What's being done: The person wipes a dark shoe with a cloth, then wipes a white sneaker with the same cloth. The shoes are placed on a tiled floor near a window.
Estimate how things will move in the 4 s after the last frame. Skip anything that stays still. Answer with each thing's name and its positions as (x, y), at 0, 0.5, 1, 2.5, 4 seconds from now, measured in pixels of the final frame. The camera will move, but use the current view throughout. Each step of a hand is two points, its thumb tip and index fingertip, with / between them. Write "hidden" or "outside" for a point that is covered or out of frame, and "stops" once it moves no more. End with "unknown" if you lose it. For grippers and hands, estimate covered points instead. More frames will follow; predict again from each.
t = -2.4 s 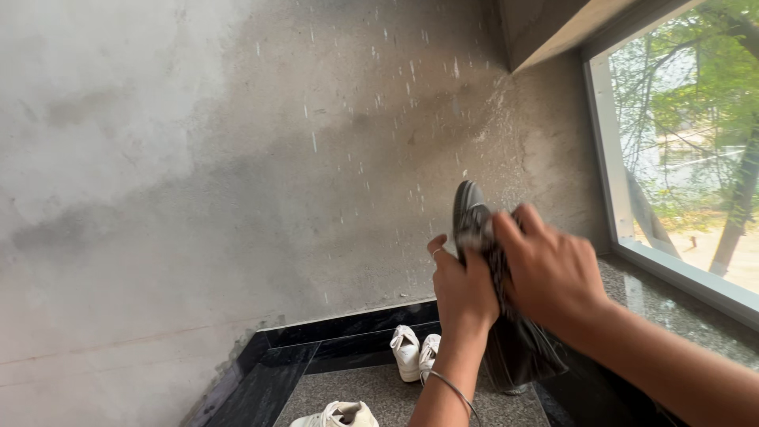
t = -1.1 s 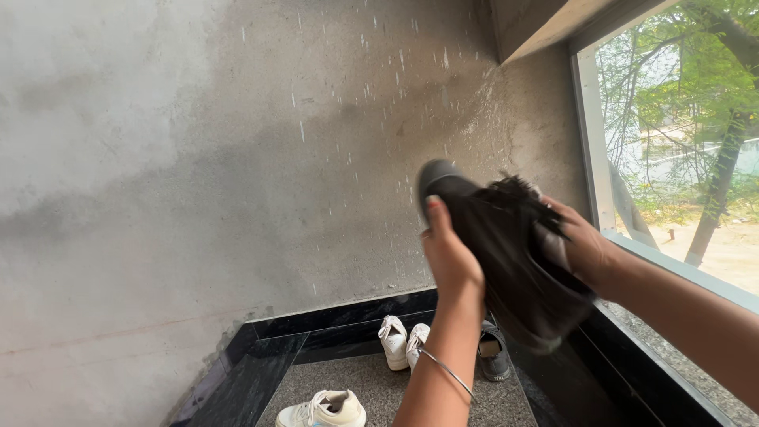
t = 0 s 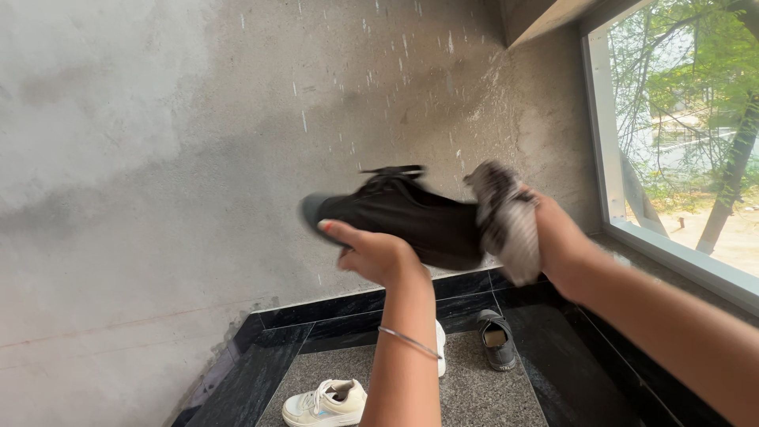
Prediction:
black lace-up canvas shoe: (403, 222) (406, 219) (425, 224) (503, 305) (523, 284)
black and white patterned cloth: (506, 222) (450, 235) (461, 267) (450, 210) (527, 157)
left hand: (329, 222)/(358, 243) (375, 216)/(382, 230) (375, 203)/(381, 224) (465, 214)/(464, 219) (485, 209)/(473, 215)
right hand: (505, 215)/(488, 213) (476, 268)/(463, 211) (476, 288)/(456, 235) (483, 230)/(475, 190) (542, 177)/(552, 141)

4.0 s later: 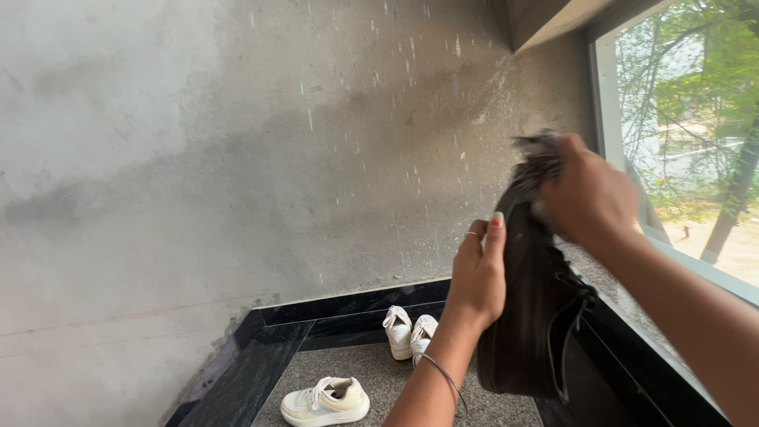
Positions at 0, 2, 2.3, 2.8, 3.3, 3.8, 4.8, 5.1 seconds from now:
black and white patterned cloth: (537, 164) (487, 426) (471, 386) (507, 352) (497, 348) (509, 352) (529, 341) (505, 415)
white chunky sneaker: (423, 338) (423, 338) (423, 338) (423, 338) (424, 308) (423, 312) (544, 416) (523, 408)
left hand: (494, 214)/(482, 220) outside (415, 380)/(396, 372) (450, 345)/(429, 336) (448, 338)/(432, 303) (435, 348)/(423, 320) (514, 396)/(509, 393) (497, 425)/(490, 423)
right hand: (552, 184)/(563, 148) (491, 426)/(471, 398) (477, 386)/(459, 365) (517, 358)/(501, 328) (506, 350)/(497, 327) (520, 354)/(506, 331) (536, 346)/(537, 338) outside/(509, 416)

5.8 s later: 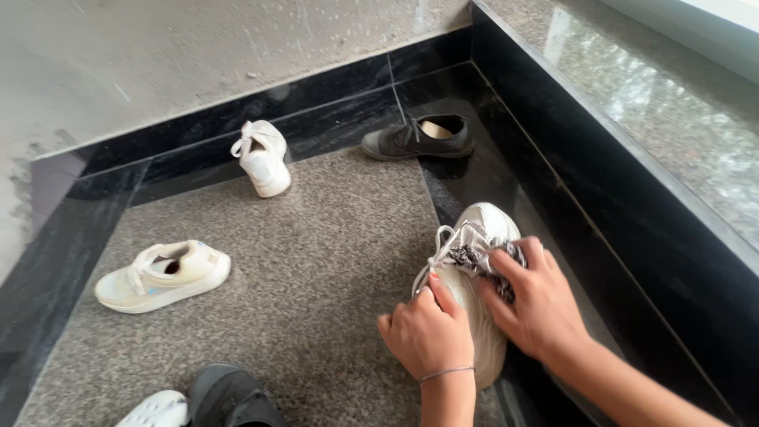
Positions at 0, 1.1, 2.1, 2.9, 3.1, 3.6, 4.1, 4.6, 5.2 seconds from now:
black and white patterned cloth: (489, 260) (492, 277) (535, 221) (511, 222) (476, 272) (522, 215) (491, 236) (467, 279) (476, 268)
white chunky sneaker: (474, 294) (471, 272) (484, 286) (467, 291) (465, 288) (479, 285) (471, 295) (471, 288) (466, 290)
left hand: (430, 275)/(437, 304) (440, 281)/(438, 300) (441, 275)/(437, 292) (434, 272)/(429, 296) (435, 268)/(428, 290) (444, 273)/(438, 295) (439, 271)/(433, 293) (439, 270)/(432, 295) (448, 275)/(438, 297)
right hand: (484, 286)/(488, 258) (468, 305)/(474, 281) (527, 221)/(535, 210) (504, 241)/(512, 219) (470, 309)/(471, 275) (518, 231)/(525, 209) (491, 259)/(494, 239) (469, 318)/(463, 284) (474, 293)/(479, 265)

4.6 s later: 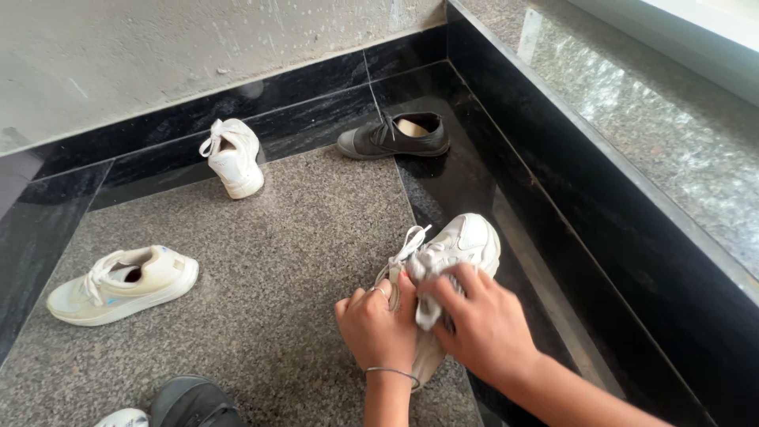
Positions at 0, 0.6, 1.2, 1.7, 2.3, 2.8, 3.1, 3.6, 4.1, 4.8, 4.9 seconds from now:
black and white patterned cloth: (432, 282) (440, 271) (486, 263) (493, 226) (505, 233) (493, 245) (462, 213) (450, 223) (415, 246) (445, 239) (472, 227)
white chunky sneaker: (436, 291) (432, 294) (449, 296) (454, 298) (470, 299) (460, 312) (413, 284) (411, 292) (407, 295) (410, 294) (415, 291)
left hand: (403, 274)/(396, 299) (412, 278)/(402, 302) (430, 288)/(424, 309) (439, 295)/(426, 324) (465, 324)/(449, 345) (402, 304)/(402, 300) (389, 300)/(389, 282) (388, 324)/(392, 305) (392, 320)/(388, 299) (387, 319)/(383, 296) (387, 319)/(383, 295)
right hand: (434, 323)/(427, 287) (438, 297)/(443, 268) (483, 284)/(486, 261) (496, 228)/(505, 213) (508, 238)/(519, 219) (499, 239)/(505, 236) (469, 215)/(462, 208) (452, 234)/(457, 209) (428, 262)/(425, 238) (457, 261)/(449, 235) (480, 245)/(477, 219)

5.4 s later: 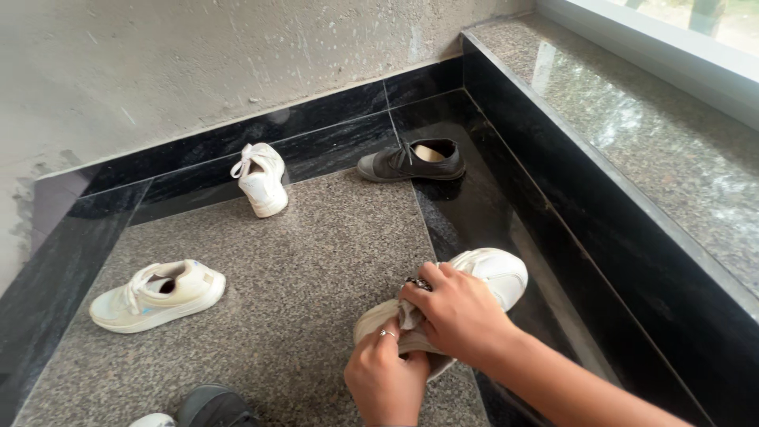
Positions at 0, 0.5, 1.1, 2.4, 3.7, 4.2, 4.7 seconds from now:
black and white patterned cloth: (414, 302) (505, 243) (464, 264) (445, 301) (425, 337) (443, 272) (399, 357)
white chunky sneaker: (441, 308) (433, 302) (430, 318) (434, 341) (404, 316) (458, 373) (417, 374)
left hand: (410, 338)/(397, 312) (398, 332)/(396, 309) (405, 346)/(400, 318) (427, 363)/(398, 337) (380, 329)/(389, 330) (413, 295)/(426, 324) (370, 311)/(386, 339)
right hand: (423, 317)/(407, 293) (507, 244)/(509, 234) (471, 269)/(460, 246) (450, 313)/(435, 288) (442, 380)/(412, 339) (456, 292)/(434, 258) (428, 375)/(401, 335)

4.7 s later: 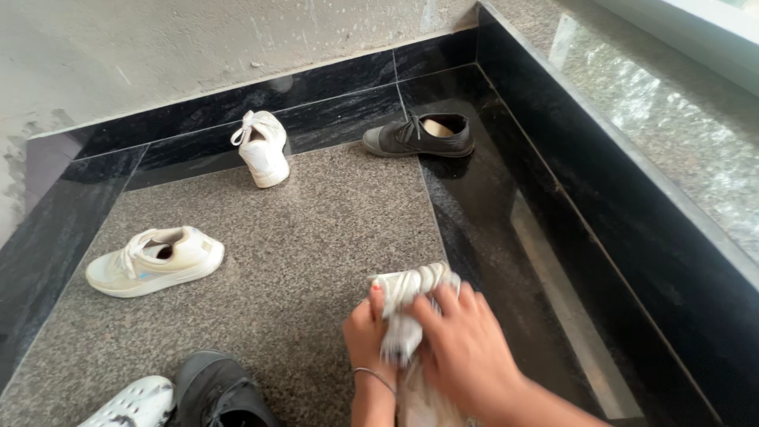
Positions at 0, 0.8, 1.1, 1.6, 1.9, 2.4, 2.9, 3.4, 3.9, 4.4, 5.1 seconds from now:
black and white patterned cloth: (406, 332) (422, 299) (398, 259) (420, 322) (444, 194) (417, 305) (380, 290) (352, 216) (386, 217) (389, 309) (348, 283)
white chunky sneaker: (421, 350) (438, 355) (437, 352) (430, 360) (440, 298) (392, 330) (380, 326) (403, 321) (408, 313) (382, 323) (376, 339)
left hand: (377, 286)/(391, 315) (391, 282)/(403, 306) (382, 296)/(396, 322) (383, 265)/(401, 297) (414, 219)/(431, 252) (380, 252)/(410, 272) (351, 256)/(385, 274) (331, 246)/(369, 290) (353, 246)/(386, 282) (349, 250)/(385, 284) (325, 262)/(336, 262)
right hand: (434, 351)/(409, 310) (434, 324)/(420, 278) (412, 274)/(405, 247) (436, 341)/(413, 299) (460, 221)/(453, 186) (440, 324)/(428, 281) (404, 322)/(400, 272) (361, 239)/(382, 230) (397, 244)/(411, 222) (418, 335)/(409, 282) (374, 303)/(361, 257)

